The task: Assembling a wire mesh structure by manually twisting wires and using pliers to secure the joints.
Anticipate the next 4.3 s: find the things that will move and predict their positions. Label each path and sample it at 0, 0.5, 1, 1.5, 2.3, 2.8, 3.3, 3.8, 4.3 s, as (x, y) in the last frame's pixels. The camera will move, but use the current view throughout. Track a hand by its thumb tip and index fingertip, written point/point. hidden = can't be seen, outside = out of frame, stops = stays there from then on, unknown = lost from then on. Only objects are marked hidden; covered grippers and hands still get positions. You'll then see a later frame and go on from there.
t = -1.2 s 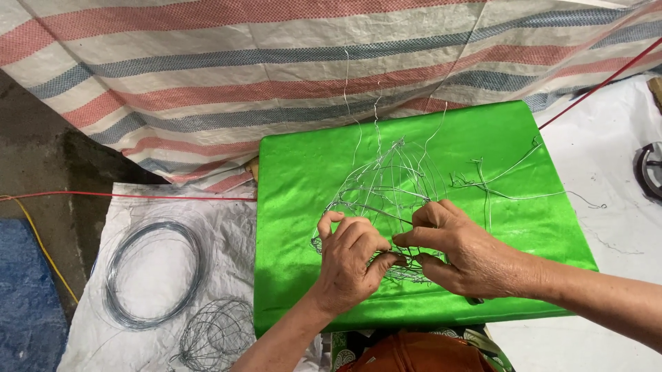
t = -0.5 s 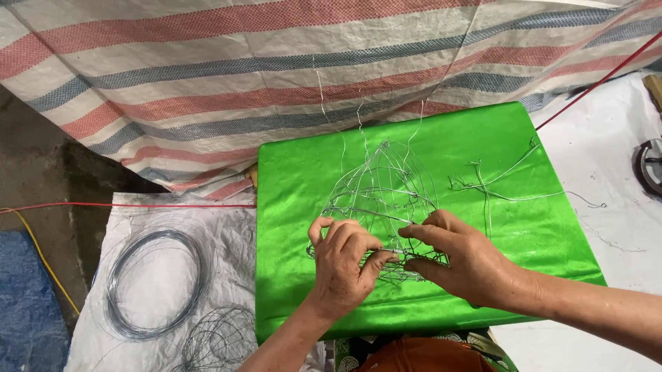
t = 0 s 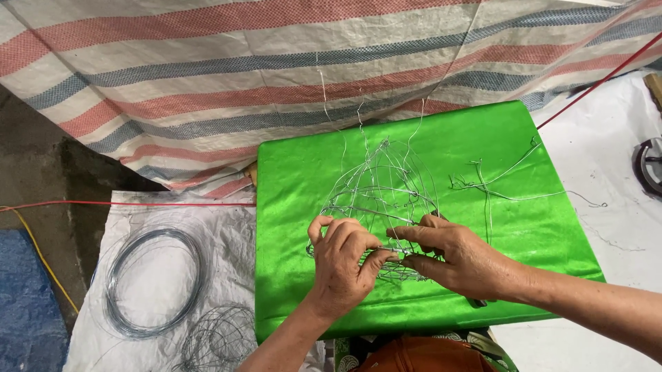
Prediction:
cone-shaped wire mesh frame: (376, 211) (377, 210) (381, 211) (382, 210) (380, 212) (378, 219) (383, 225) (391, 233) (371, 141)
left hand: (394, 253)/(376, 248) (400, 242)/(383, 240) (400, 238)/(382, 237) (402, 231)/(386, 229) (405, 225)/(399, 221) (402, 223)/(397, 220) (392, 222)/(393, 219) (417, 242)/(415, 234) (378, 221)/(387, 224)
right hand: (406, 264)/(389, 232) (425, 251)/(394, 240) (417, 256)/(394, 233) (431, 252)/(400, 243) (421, 248)/(414, 237) (417, 242)/(411, 239) (408, 246)/(402, 240) (453, 244)/(442, 215) (417, 222)/(405, 190)

